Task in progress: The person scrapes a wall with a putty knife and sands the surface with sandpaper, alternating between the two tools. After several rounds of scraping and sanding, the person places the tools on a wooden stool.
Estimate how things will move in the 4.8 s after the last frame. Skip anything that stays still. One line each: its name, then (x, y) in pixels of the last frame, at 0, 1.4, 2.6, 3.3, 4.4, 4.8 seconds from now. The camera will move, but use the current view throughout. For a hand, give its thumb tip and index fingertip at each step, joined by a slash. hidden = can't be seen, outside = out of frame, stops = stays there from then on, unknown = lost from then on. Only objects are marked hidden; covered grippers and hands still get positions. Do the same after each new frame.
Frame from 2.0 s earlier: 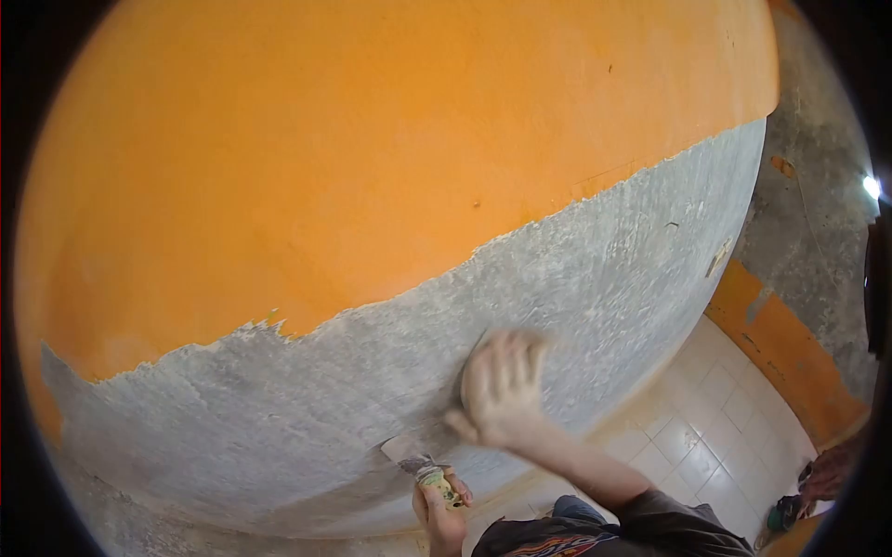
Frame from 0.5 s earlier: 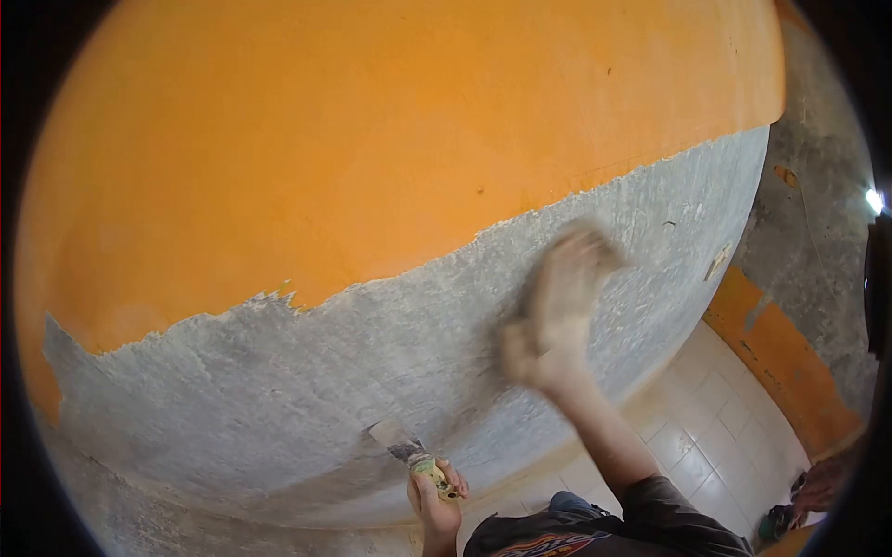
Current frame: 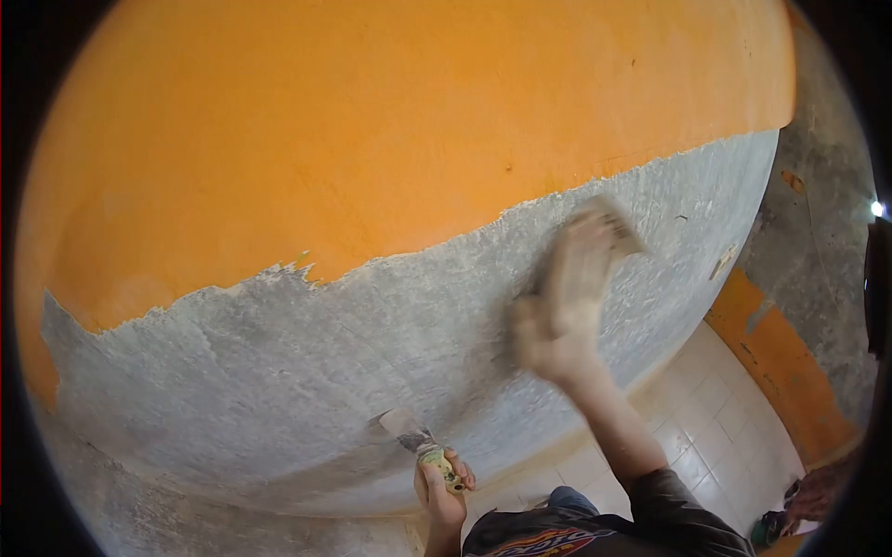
putty knife with yellow-green handle: (424, 448) (432, 448) (503, 420) (478, 439) (386, 463) (384, 461)
folded sheet of sandpaper: (592, 238) (606, 339) (611, 301) (579, 364) (561, 374) (467, 400)
left hand: (422, 467)/(448, 455) (431, 463)/(454, 454) (503, 437)/(519, 430) (481, 456)/(497, 444) (383, 479)/(410, 469) (379, 477)/(406, 469)
right hand: (520, 300)/(570, 228) (569, 348)/(606, 319) (574, 318)/(594, 281) (550, 376)/(564, 346) (520, 386)/(552, 354) (439, 421)/(437, 387)

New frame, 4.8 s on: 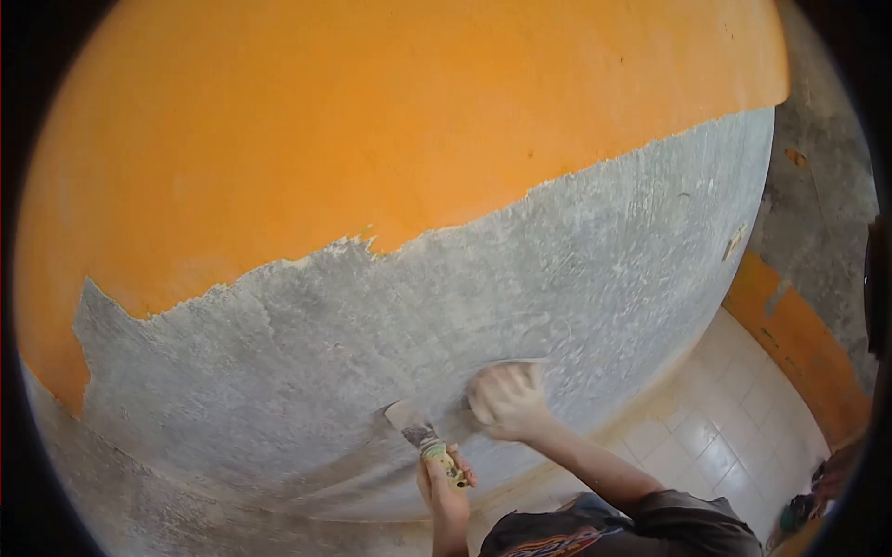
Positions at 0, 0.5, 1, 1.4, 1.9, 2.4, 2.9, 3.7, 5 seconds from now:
putty knife with yellow-green handle: (429, 443) (440, 443) (439, 446) (422, 448) (419, 448) (425, 446) (474, 430) (507, 415) (405, 463)
folded sheet of sandpaper: (506, 379) (507, 387) (509, 375) (507, 275) (524, 292) (572, 276) (598, 253) (564, 360) (575, 211)
left hand: (425, 459)/(450, 450) (437, 459)/(462, 453) (435, 461)/(459, 453) (417, 460)/(440, 451) (413, 461)/(438, 452) (421, 461)/(444, 453) (471, 443)/(491, 436) (509, 427)/(524, 417) (405, 478)/(427, 465)
right hand: (480, 401)/(477, 368) (482, 410)/(485, 377) (482, 399)/(480, 369) (459, 318)/(468, 263) (475, 336)/(488, 273) (517, 326)/(557, 269) (540, 300)/(584, 241) (545, 388)/(546, 344) (506, 269)/(555, 192)

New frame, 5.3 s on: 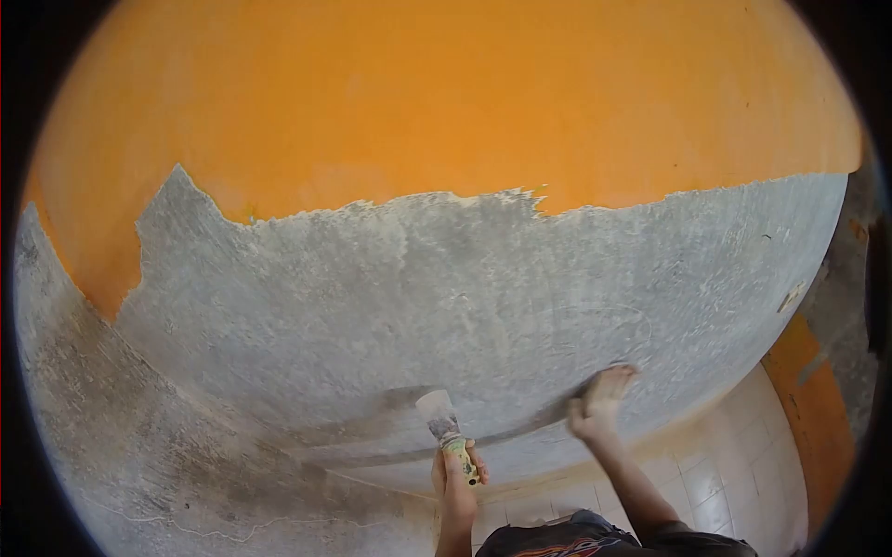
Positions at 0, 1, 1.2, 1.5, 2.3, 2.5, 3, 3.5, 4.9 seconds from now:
putty knife with yellow-green handle: (450, 437) (456, 434) (471, 436) (486, 427) (553, 395) (583, 395) (590, 404) (575, 416) (483, 426)
folded sheet of sandpaper: (609, 382) (573, 389) (723, 285) (615, 353) (686, 342) (713, 252) (739, 245) (751, 224) (587, 373)
left hand: (445, 452)/(469, 444) (449, 445)/(474, 438) (464, 448)/(485, 443) (479, 442)/(500, 436) (548, 412)/(567, 405) (583, 411)/(597, 403) (590, 418)/(603, 411) (573, 429)/(586, 422) (477, 441)/(498, 436)
right hand: (573, 392)/(601, 362) (533, 407)/(556, 382) (705, 284)/(734, 259) (566, 374)/(597, 337) (647, 357)/(674, 325) (670, 282)/(697, 235) (697, 276)/(721, 241) (708, 257)/(740, 216) (550, 390)/(571, 362)

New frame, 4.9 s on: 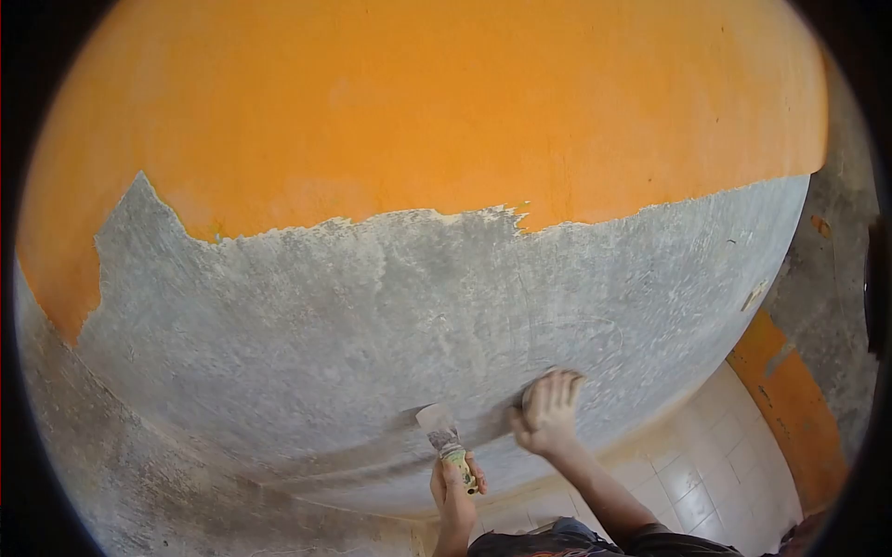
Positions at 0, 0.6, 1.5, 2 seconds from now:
folded sheet of sandpaper: (552, 389) (605, 369) (570, 414) (545, 413)
right hand: (515, 407)/(534, 378) (570, 385)/(598, 350) (539, 427)/(559, 401) (524, 433)/(523, 414)

